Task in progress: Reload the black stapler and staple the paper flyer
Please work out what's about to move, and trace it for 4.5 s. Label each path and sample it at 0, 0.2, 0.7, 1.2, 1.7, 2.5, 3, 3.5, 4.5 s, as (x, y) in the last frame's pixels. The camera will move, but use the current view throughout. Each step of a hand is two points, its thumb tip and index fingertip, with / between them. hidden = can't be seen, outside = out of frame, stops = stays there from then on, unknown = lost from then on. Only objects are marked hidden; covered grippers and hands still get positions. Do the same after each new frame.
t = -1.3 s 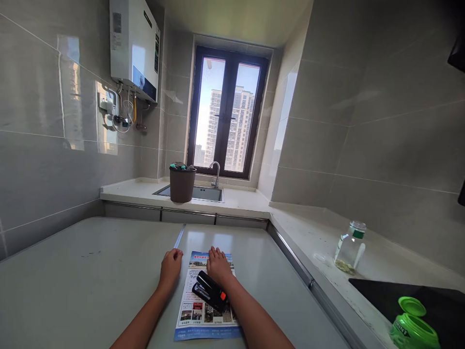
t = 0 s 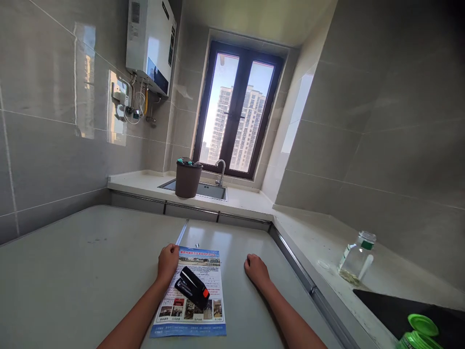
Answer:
right hand: (248, 260)/(246, 265) (256, 266)/(256, 269) (256, 265)/(262, 271) (256, 266)/(261, 272) (255, 267)/(260, 272) (255, 267)/(259, 273) (255, 267)/(260, 273) (255, 267)/(259, 273) (217, 267)/(214, 263)

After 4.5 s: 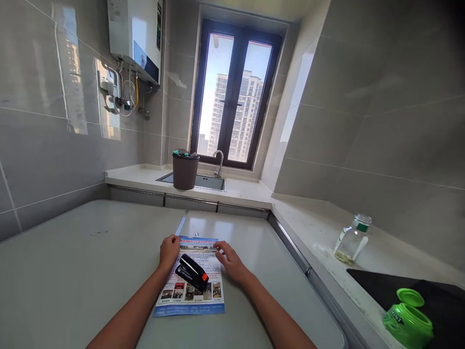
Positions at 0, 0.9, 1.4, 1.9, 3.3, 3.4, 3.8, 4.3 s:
black stapler: (193, 272) (199, 272) (224, 274) (226, 271) (227, 266) stops
blue and white paper flyer: (194, 274) (199, 277) (225, 279) stops
left hand: (177, 238)/(180, 243) (178, 238)/(180, 243) (181, 238)/(183, 243) (202, 257)/(206, 256) stops
right hand: (216, 253)/(213, 250) (196, 283)/(196, 270) (222, 281)/(221, 271) (227, 276)/(223, 260) (230, 266)/(225, 255) (231, 265)/(225, 255) (230, 263)/(225, 255) (243, 248)/(240, 261)

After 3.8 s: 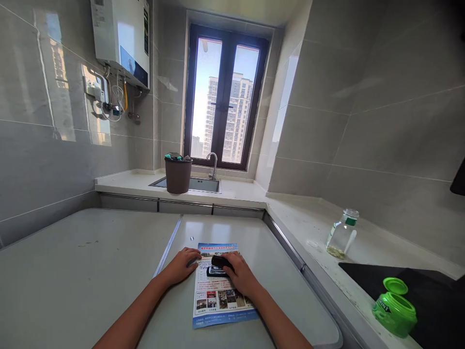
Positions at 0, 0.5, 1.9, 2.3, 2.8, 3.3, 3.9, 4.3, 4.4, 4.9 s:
left hand: (197, 264)/(203, 260) (197, 264)/(203, 260) (201, 269)/(206, 256) (201, 269)/(206, 256) (204, 269)/(208, 261) (210, 277)/(213, 269) (209, 278)/(211, 269) (209, 277)/(210, 269) (209, 276)/(209, 269) (209, 261)/(208, 258)
right hand: (226, 265)/(220, 257) (237, 249)/(235, 262) (237, 247)/(236, 253) (240, 246)/(238, 258) (241, 252)/(242, 268) (241, 253)/(246, 268) (241, 255)/(247, 266) (239, 252)/(242, 266) (233, 254)/(234, 261) (225, 267)/(225, 259)

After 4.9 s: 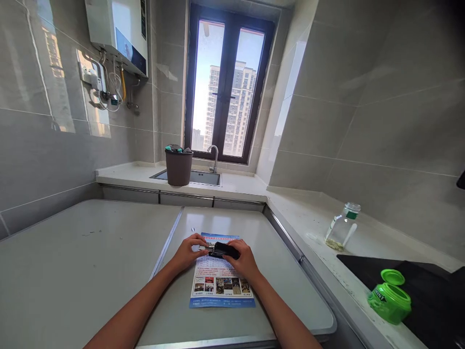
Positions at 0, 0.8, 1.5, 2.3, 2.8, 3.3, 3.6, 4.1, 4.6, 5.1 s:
left hand: (209, 251)/(208, 248) (204, 243)/(209, 244) (201, 246)/(204, 242) (205, 243)/(207, 241) (204, 247)/(202, 243) (203, 236)/(202, 240) (202, 240)/(200, 245) (192, 238)/(197, 231) (192, 236)/(197, 235) (196, 233)/(198, 237)
right hand: (225, 257)/(225, 249) (228, 256)/(217, 251) (230, 255)/(220, 249) (222, 258)/(226, 254) (203, 251)/(200, 245) (220, 239)/(214, 237) (254, 224)/(253, 228) (252, 231)/(251, 234) (253, 231)/(253, 231) (250, 233)/(251, 239)

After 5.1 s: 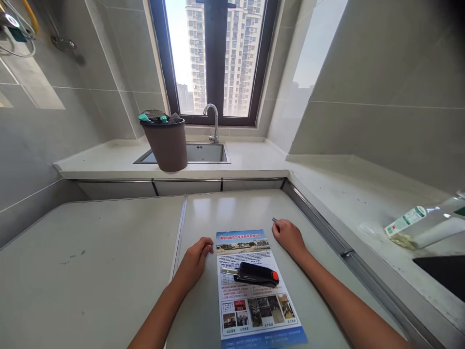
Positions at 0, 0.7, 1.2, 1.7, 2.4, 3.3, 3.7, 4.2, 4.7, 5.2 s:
black stapler: (256, 274) (256, 274) (256, 274) (258, 276) (252, 275) (258, 282) (252, 287) (280, 227) (275, 231) (275, 242)
blue and white paper flyer: (251, 282) (251, 282) (251, 282) (251, 282) (251, 282) (251, 282) (251, 282) (247, 293) (251, 302) (241, 293)
small strip of staples: (275, 220) (275, 220) (275, 220) (288, 231) hidden hidden hidden hidden hidden hidden
left hand: (210, 246)/(213, 249) (217, 250)/(218, 249) (223, 261)/(226, 258) (233, 269)/(237, 263) (238, 274)/(238, 270) (238, 290)/(238, 267) (239, 279)/(238, 267) (228, 264)/(226, 244) (222, 253)/(228, 250) (222, 251)/(216, 240)
right hand: (276, 225)/(277, 232) (276, 226)/(277, 232) (274, 225)/(277, 232) (277, 226)/(279, 231) (254, 282)/(249, 273) (264, 289)/(253, 276) (260, 288)/(249, 273) (282, 228)/(277, 220) (276, 232)/(270, 221) (275, 244)/(265, 238)

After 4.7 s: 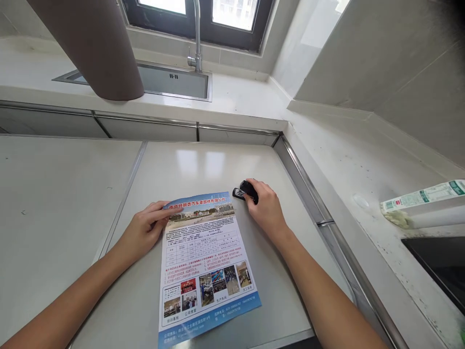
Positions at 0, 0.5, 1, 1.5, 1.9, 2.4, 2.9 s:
black stapler: (248, 192) (244, 205) (240, 216) (227, 218) stops
blue and white paper flyer: (204, 260) (195, 252) stops
left hand: (171, 215)/(182, 212) (170, 213)/(168, 200) (171, 214)/(172, 203) stops
right hand: (248, 194)/(244, 181) (242, 208)/(232, 201) (235, 222)/(222, 214) (225, 220)/(210, 213) (225, 222)/(210, 217) (229, 221)/(212, 218) (227, 226)/(211, 220)

